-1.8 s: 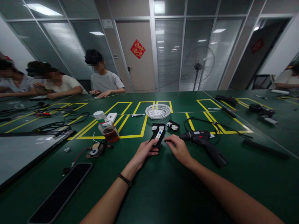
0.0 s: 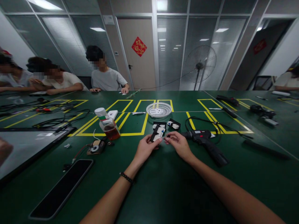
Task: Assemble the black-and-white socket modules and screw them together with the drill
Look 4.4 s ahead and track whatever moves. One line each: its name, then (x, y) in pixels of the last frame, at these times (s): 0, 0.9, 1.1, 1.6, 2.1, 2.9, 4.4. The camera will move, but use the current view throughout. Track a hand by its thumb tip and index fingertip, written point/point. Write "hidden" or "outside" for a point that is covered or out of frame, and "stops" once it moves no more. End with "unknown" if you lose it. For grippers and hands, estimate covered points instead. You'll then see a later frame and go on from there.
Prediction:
black-and-white socket module: (157, 134) (163, 138) (164, 139) (164, 141) (162, 142) (150, 132) (153, 134)
left hand: (161, 139)/(159, 136) (165, 143)/(165, 141) (164, 143)/(165, 142) (161, 139)/(165, 143) (160, 139)/(163, 141) (150, 133)/(151, 136) (153, 136)/(155, 137)
right hand: (168, 139)/(167, 135) (169, 141)/(164, 135) (168, 140)/(164, 135) (166, 140)/(162, 135) (164, 142)/(160, 136) (165, 135)/(167, 134) (159, 135)/(157, 135)

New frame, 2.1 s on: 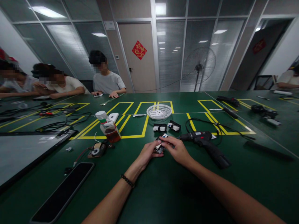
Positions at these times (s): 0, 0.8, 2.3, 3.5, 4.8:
black-and-white socket module: (162, 144) (150, 135) (153, 136) stops
left hand: (160, 141)/(163, 143) (149, 136)/(151, 138) (153, 138)/(155, 139) (154, 138)/(157, 140) (154, 138)/(155, 141)
right hand: (164, 144)/(159, 138) (165, 137)/(167, 135) (158, 138)/(157, 137) (158, 139)/(156, 139) (155, 148)/(155, 147)

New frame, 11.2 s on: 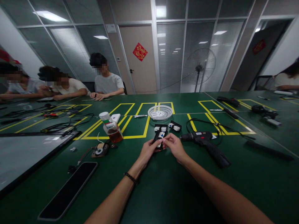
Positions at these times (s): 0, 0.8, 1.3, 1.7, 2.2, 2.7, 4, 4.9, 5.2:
black-and-white socket module: (159, 140) (152, 136) (153, 137) (155, 139) (155, 142) stops
left hand: (161, 140)/(163, 140) (151, 136)/(155, 138) (153, 136)/(157, 139) (157, 139)/(159, 138) (159, 140)/(161, 140) (160, 141)/(162, 141) (163, 145)/(162, 141) (161, 145)/(158, 139) (161, 145)/(160, 141)
right hand: (164, 139)/(166, 140) (163, 142)/(164, 141) (164, 144)/(163, 145) (161, 134)/(159, 135) (160, 137)/(157, 138) (160, 139)/(156, 140) (162, 142)/(163, 139) (161, 143)/(161, 142) (162, 142)/(162, 143)

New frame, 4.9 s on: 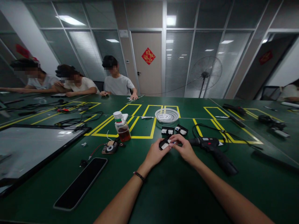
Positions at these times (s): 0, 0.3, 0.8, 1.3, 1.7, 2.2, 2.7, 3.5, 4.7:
left hand: (171, 147)/(168, 140) (171, 147)/(169, 142) (171, 146)/(169, 143) (166, 140)/(168, 142) stops
right hand: (172, 144)/(171, 143) (172, 144)/(172, 144) (173, 141)/(171, 142) (172, 141)/(170, 144) (172, 142)/(172, 146) (171, 143)/(171, 148) (171, 143)/(170, 144) (172, 142)/(171, 146) (174, 140)/(173, 137)

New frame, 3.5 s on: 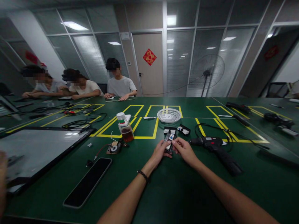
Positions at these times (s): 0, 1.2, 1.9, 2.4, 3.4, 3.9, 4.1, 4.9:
right hand: (174, 142)/(173, 146) (175, 139)/(175, 137) stops

